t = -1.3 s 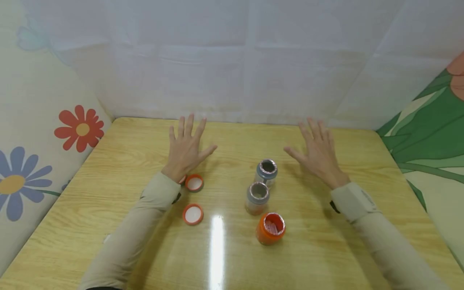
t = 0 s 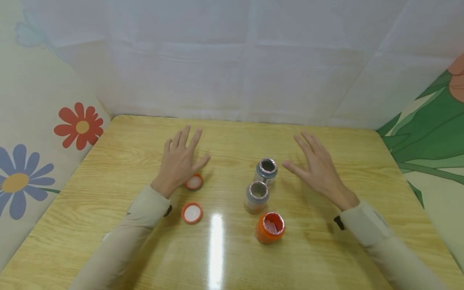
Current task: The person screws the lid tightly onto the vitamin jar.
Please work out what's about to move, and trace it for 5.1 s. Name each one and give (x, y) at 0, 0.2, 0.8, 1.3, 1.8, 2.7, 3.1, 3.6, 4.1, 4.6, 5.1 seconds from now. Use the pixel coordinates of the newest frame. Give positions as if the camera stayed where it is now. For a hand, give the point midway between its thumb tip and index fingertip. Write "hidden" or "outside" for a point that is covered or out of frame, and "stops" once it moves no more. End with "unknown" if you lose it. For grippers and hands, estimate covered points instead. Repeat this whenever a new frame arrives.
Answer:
left hand: (206, 143) (206, 146) (204, 152) (202, 157) (200, 163) (197, 171) (197, 175) (196, 178) (197, 181) (197, 188) (197, 197)
right hand: (293, 150) (293, 152) (292, 164) (291, 173) (289, 181) (286, 196) (285, 201) (285, 205) (285, 209) (283, 216) (280, 225)

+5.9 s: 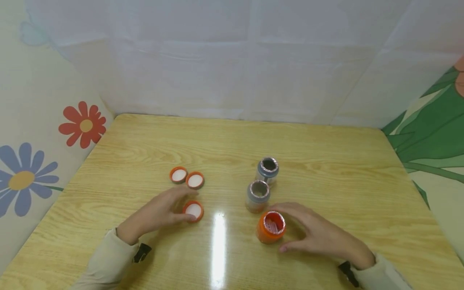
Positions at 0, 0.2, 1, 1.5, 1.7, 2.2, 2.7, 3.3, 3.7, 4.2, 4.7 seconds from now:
orange vitamin jar: (271, 228) (271, 228) (271, 228) (271, 228) (271, 228) (265, 229) (261, 229) (257, 228) (254, 228) (248, 228) (249, 228)
orange jar lid: (194, 211) (194, 211) (194, 211) (194, 210) (194, 209) (195, 207) (199, 204) (202, 200) (203, 198) stops
left hand: (197, 207) (198, 211) (196, 214) (197, 213) (196, 213) (198, 212) (202, 208) (204, 203) (206, 200) stops
right hand: (277, 232) (276, 232) (270, 233) (269, 233) (268, 234) (262, 234) unknown

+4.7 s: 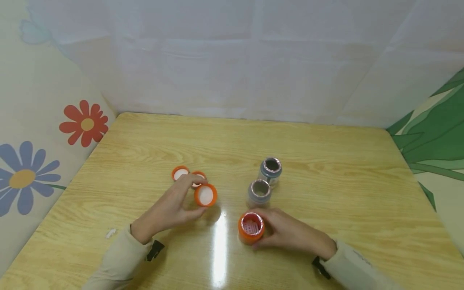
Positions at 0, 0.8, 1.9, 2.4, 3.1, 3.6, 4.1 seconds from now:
orange jar lid: (206, 195) (209, 195) (213, 196) (215, 197) (217, 200) (219, 203) (221, 205)
left hand: (206, 199) (211, 199) (215, 200) (219, 201) (220, 203) (224, 207) (225, 207)

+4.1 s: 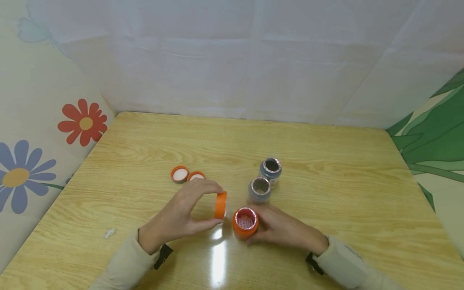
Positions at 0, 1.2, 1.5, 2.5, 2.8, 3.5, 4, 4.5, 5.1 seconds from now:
orange jar lid: (220, 205) (232, 208) (234, 209) (239, 214) (240, 215) (243, 216) stops
left hand: (225, 208) (236, 211) (239, 211) (246, 220) (247, 220) (251, 222) (251, 223) (247, 219) (252, 223)

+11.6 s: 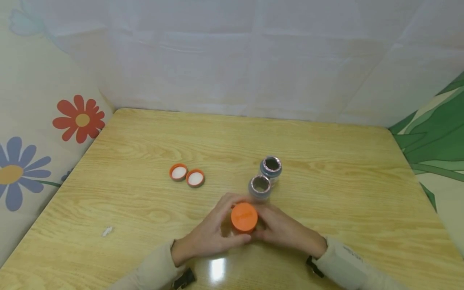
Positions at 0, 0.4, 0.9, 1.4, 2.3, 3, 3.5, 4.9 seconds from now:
orange vitamin jar: (244, 228) (244, 228) (244, 228) (244, 228) (244, 228) (244, 228) (239, 224) (195, 204)
orange jar lid: (244, 217) (244, 217) (244, 217) (244, 216) (244, 217) (244, 216) (237, 213) (189, 193)
left hand: (254, 220) (252, 221) (252, 218) (252, 222) (253, 221) (254, 220) (247, 218) (197, 194)
right hand: (243, 226) (243, 227) (242, 226) (244, 226) (244, 227) (243, 226) (242, 225) (268, 210)

